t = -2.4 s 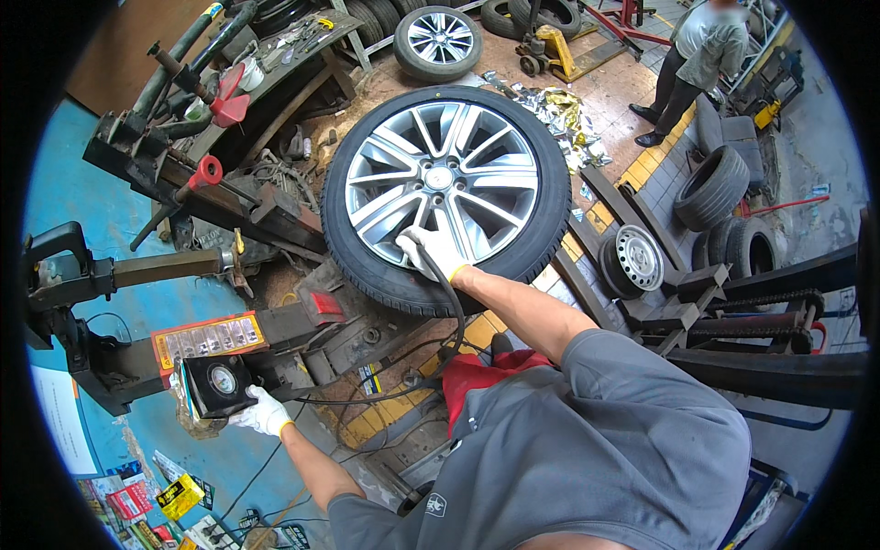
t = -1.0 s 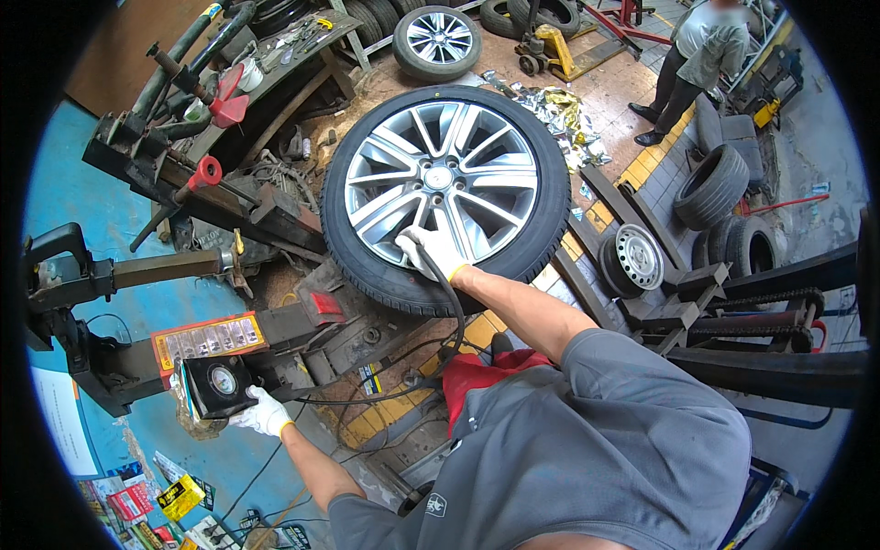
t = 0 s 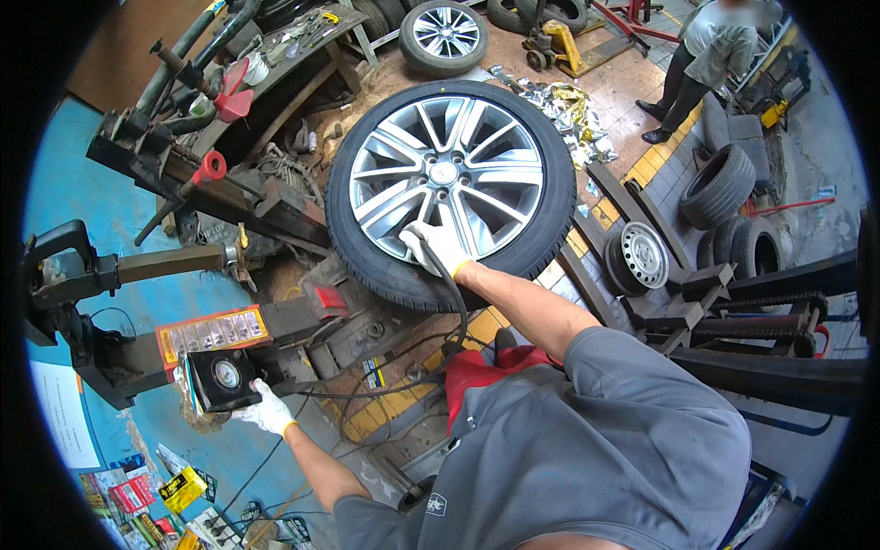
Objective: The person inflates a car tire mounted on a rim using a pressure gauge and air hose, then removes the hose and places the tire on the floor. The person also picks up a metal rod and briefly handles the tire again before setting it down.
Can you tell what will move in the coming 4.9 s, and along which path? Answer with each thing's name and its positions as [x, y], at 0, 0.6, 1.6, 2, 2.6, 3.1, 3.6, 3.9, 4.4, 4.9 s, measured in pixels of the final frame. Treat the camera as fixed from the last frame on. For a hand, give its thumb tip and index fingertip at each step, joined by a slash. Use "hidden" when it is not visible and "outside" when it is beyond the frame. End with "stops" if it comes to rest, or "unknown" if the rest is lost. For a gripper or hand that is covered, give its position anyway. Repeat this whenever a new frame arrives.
left hand: [254, 378]/[229, 415] [252, 379]/[230, 414] [408, 346]/[380, 334] [436, 311]/[412, 290] [456, 294]/[429, 273] [455, 289]/[424, 276] [451, 287]/[422, 278] [451, 287]/[422, 279] [429, 288]/[413, 279] [433, 287]/[420, 277]
right hand: [404, 238]/[405, 233] [404, 237]/[406, 233] [402, 240]/[403, 234] [403, 237]/[403, 237] [416, 251]/[414, 234] [423, 260]/[412, 240] [436, 260]/[422, 239] [437, 258]/[424, 239] [401, 246]/[396, 240] [404, 242]/[400, 239]

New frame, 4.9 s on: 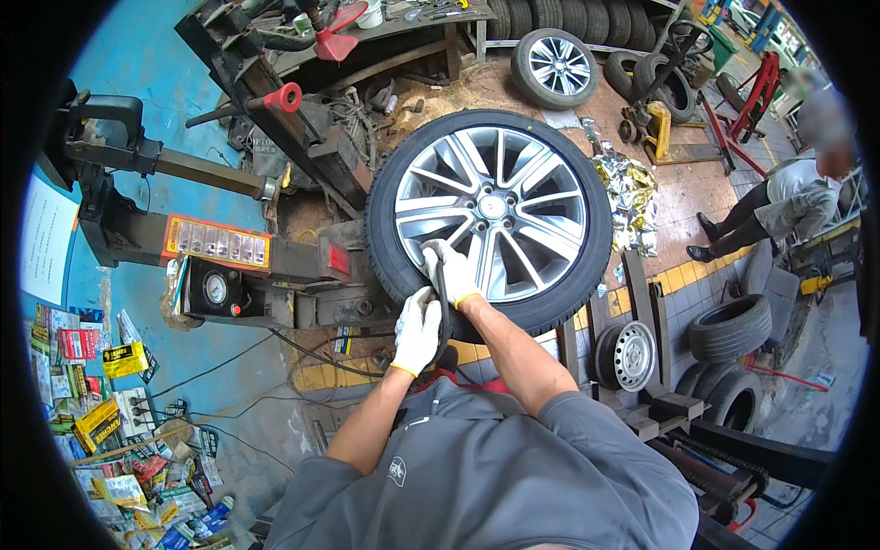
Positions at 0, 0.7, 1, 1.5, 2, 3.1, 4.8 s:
black air hose: [444, 319] [442, 319] [442, 317] [440, 301] [440, 300] [439, 295] [476, 310]
left hand: [433, 304]/[426, 289] [287, 305]/[279, 303] [400, 307]/[395, 295] [449, 301]/[437, 296] [449, 300]/[440, 297] [444, 298]/[431, 291] [597, 228]/[584, 206]
right hand: [427, 251]/[425, 246] [426, 255]/[425, 250] [425, 249]/[423, 244] [423, 251]/[421, 246] [423, 250]/[421, 245] [424, 255]/[420, 243] [630, 251]/[628, 235]

